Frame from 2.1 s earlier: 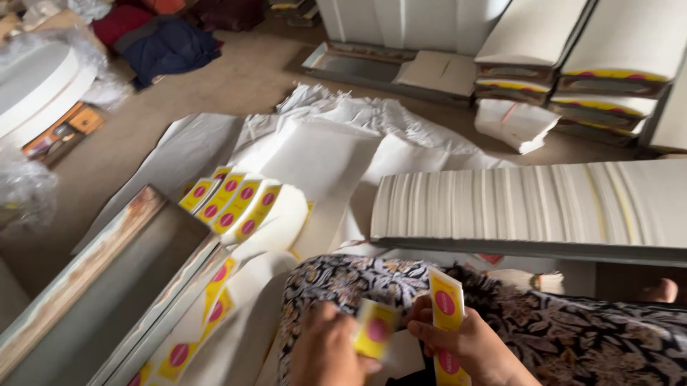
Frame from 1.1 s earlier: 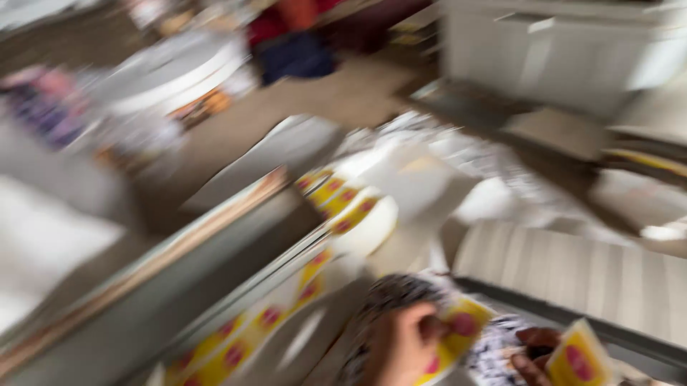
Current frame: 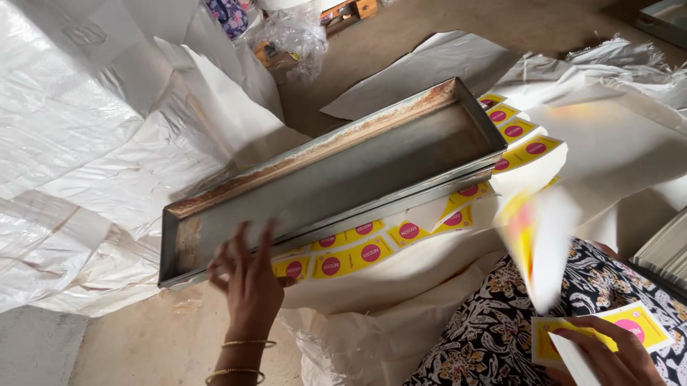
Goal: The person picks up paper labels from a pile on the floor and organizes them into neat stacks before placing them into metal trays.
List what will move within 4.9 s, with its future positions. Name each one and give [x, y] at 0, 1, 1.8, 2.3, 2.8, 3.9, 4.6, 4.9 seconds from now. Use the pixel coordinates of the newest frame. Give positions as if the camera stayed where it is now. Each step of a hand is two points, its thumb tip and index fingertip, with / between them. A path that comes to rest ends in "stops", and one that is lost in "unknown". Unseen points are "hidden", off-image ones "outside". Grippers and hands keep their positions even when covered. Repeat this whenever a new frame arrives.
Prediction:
small stack of yellow and pink labels: [601, 335] [595, 338] outside outside outside outside outside outside
single yellow and pink label: hidden hidden [568, 327] [593, 348] [628, 375] [634, 328] outside hidden
left hand: [289, 281]/[262, 214] [283, 264]/[280, 252] [546, 329]/[540, 311] unknown
right hand: [556, 365]/[565, 328] [544, 367]/[551, 333] [649, 364]/[653, 349] unknown

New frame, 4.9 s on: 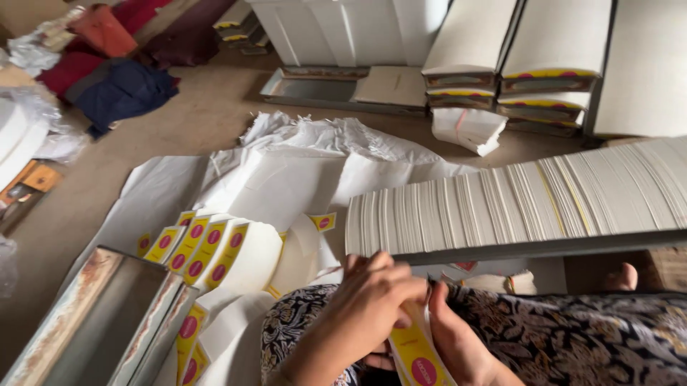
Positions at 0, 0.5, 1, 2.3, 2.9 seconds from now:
small stack of yellow and pink labels: [416, 348] [416, 292] [392, 309] [402, 350] [412, 346]
single yellow and pink label: [322, 222] [331, 221] [320, 298] hidden hidden
left hand: [406, 312]/[411, 301] [335, 239]/[325, 203] [296, 262]/[297, 252] [371, 344]/[358, 293] [332, 353]/[343, 351]
right hand: [429, 274]/[382, 303] [398, 266]/[389, 259] [373, 298]/[368, 279] [384, 320]/[372, 305] [407, 294]/[369, 315]

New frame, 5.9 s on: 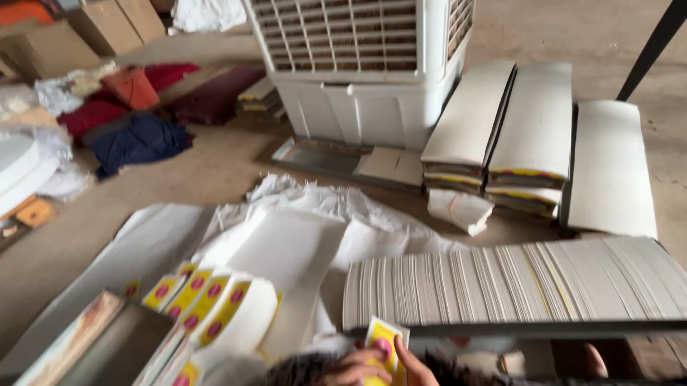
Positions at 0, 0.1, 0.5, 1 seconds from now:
small stack of yellow and pink labels: [386, 356] [395, 364] outside outside
left hand: [363, 372]/[361, 364] [365, 363]/[355, 338] [404, 385]/[373, 334] outside/[372, 368]
right hand: [403, 337]/[372, 339] [416, 336]/[379, 338] [427, 358]/[390, 352] outside

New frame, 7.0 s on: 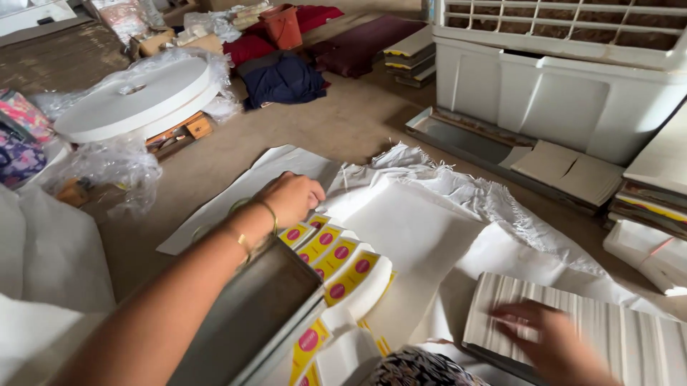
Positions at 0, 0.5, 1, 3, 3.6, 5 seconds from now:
thick bundle of yellow and pink labels: [295, 233] [299, 227] [295, 222] [296, 209] [283, 208] [328, 204]
left hand: [317, 202]/[326, 199] [317, 217]/[338, 212] [314, 221]/[324, 209] [265, 302]/[268, 294] [281, 300]/[279, 287] [293, 228]/[295, 224]
right hand: [500, 327]/[497, 312] [327, 247]/[325, 229] [330, 238]/[326, 225] [283, 220]/[297, 212] [277, 215]/[280, 203] [343, 190]/[347, 194]

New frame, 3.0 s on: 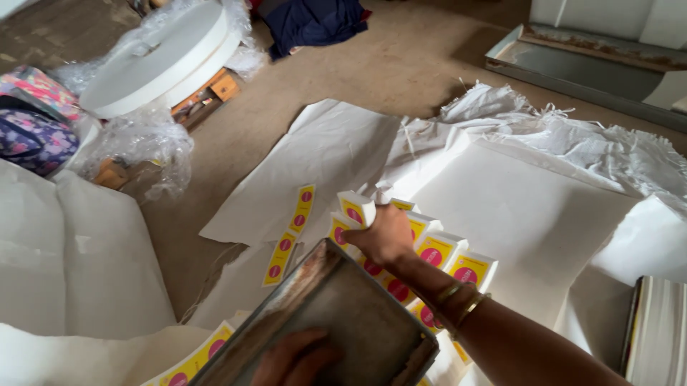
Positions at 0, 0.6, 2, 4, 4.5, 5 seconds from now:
thick bundle of yellow and pink labels: [356, 217] [342, 224] [393, 197] outside outside outside
left hand: [333, 369]/[335, 354] [357, 375]/[351, 351] [348, 230]/[350, 223] unknown
right hand: [342, 237]/[358, 222] [335, 238]/[338, 219] [418, 183]/[421, 186] outside unknown

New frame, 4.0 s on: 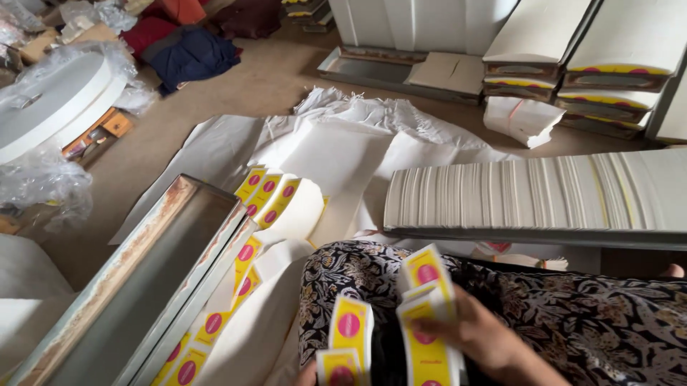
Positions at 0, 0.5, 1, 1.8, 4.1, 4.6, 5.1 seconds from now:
thick bundle of yellow and pink labels: [413, 327] [370, 324] [354, 295] [384, 346] [348, 295] [354, 307] [352, 333]

